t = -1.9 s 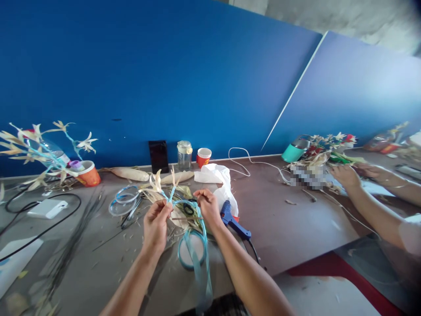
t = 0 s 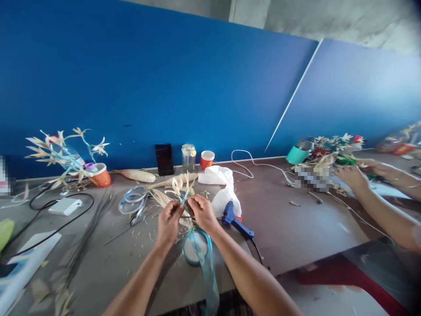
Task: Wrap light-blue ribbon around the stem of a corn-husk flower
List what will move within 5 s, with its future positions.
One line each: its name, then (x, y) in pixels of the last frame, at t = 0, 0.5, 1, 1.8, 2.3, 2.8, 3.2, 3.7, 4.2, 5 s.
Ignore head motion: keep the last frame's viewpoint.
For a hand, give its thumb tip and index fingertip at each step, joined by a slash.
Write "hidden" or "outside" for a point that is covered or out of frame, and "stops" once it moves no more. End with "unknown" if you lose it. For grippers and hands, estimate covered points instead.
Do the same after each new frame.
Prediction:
corn-husk flower with wire stem: (182, 201) (174, 198) (174, 200) (174, 200) (177, 200) stops
blue hot glue gun: (234, 219) (234, 219) (231, 218) (234, 217) (246, 215) (203, 221) stops
left hand: (185, 205)/(184, 205) (176, 203)/(176, 204) (177, 204)/(176, 204) stops
right hand: (189, 198)/(186, 205) (196, 194)/(195, 188) (237, 224)/(239, 211) (236, 229)/(233, 217) (238, 231)/(231, 219) (198, 236)/(199, 232) (195, 233)/(198, 230) (193, 232)/(200, 232) (194, 232)/(202, 234) (193, 233)/(201, 237)

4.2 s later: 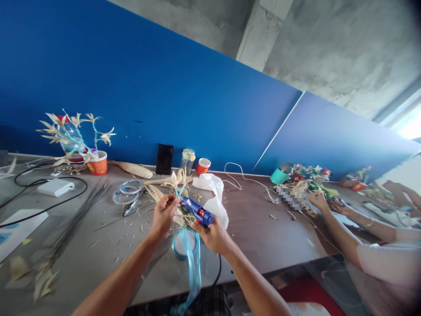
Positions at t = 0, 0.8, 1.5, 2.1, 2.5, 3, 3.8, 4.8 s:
blue hot glue gun: (199, 212) (199, 213) (210, 212) (218, 214) (219, 217) (222, 221) stops
right hand: (192, 223)/(198, 227) (192, 223)/(198, 228) (204, 219)/(210, 219) (217, 225)/(220, 216) (218, 227)/(221, 221) (186, 208)/(183, 206) (189, 197)/(186, 196) (185, 199)/(187, 205)

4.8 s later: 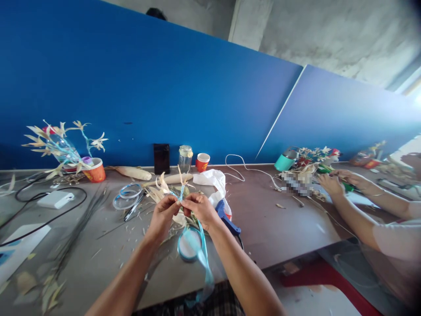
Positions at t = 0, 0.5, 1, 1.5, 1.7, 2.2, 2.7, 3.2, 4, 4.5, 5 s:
right hand: (181, 200)/(184, 206) (186, 201)/(184, 204) (184, 200)/(183, 203) (184, 201)/(181, 203) (180, 204)/(180, 203) (184, 203)/(181, 210) (182, 203)/(185, 209) (186, 201)/(186, 210) (186, 199)/(181, 197) (189, 199)/(184, 194) (188, 198)/(187, 196)

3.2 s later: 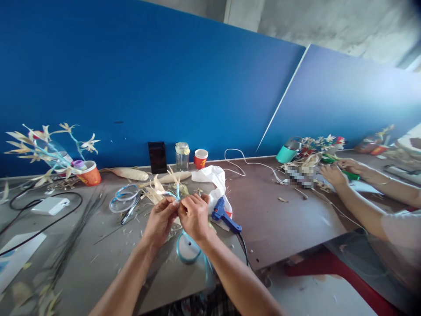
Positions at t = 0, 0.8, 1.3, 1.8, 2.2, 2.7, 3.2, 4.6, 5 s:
corn-husk flower with wire stem: (178, 197) (180, 204) (182, 204) (182, 202) (181, 201) (180, 202) (186, 206) stops
left hand: (179, 202)/(177, 205) (186, 210)/(183, 211) (187, 210)/(186, 211) (186, 206)/(185, 208) (185, 205)/(182, 207) (183, 206)/(181, 207) (189, 212)/(187, 215) (185, 210)/(182, 211) (186, 214)/(181, 213)
right hand: (182, 203)/(183, 213) (181, 202)/(177, 200) (184, 201)/(180, 196) (184, 200)/(182, 198) (184, 198)/(180, 199) (185, 198)/(180, 200) (187, 195)/(186, 198) (184, 207)/(185, 206) (187, 206)/(186, 205)

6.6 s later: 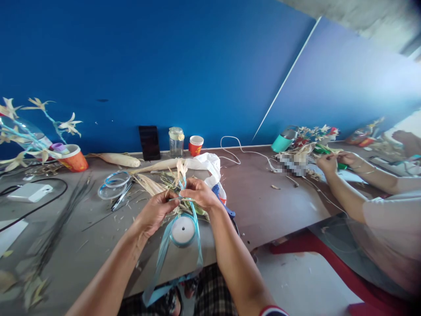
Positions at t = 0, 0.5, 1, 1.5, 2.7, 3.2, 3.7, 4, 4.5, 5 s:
right hand: (179, 194)/(184, 190) (174, 191)/(183, 189) (180, 191)/(179, 192) (173, 192)/(183, 193) (181, 196)/(187, 195) (174, 194)/(183, 195) (179, 195)/(181, 196) (176, 193)/(181, 194) (176, 192)/(175, 195) (173, 192)/(184, 194)

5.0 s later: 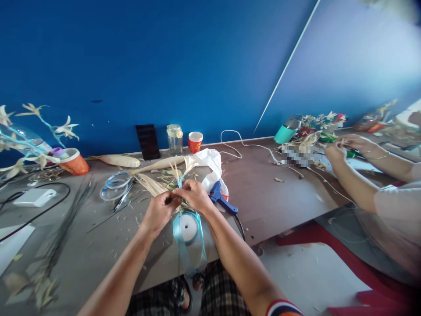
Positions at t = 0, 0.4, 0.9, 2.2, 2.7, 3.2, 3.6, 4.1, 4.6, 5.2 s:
left hand: (183, 200)/(182, 199) (180, 198)/(178, 198) (182, 198)/(180, 198) (175, 195)/(177, 200) (180, 200)/(180, 199) (177, 200)/(173, 200) (171, 196)/(173, 199) (182, 201)/(182, 201) (178, 200)/(179, 200) (179, 202)/(175, 200)
right hand: (172, 191)/(184, 193) (176, 194)/(176, 194) (172, 191)/(180, 193) (180, 198)/(182, 197) (182, 193)/(183, 195) (183, 194)/(184, 195) (182, 195)/(184, 196) (181, 195)/(182, 196) stops

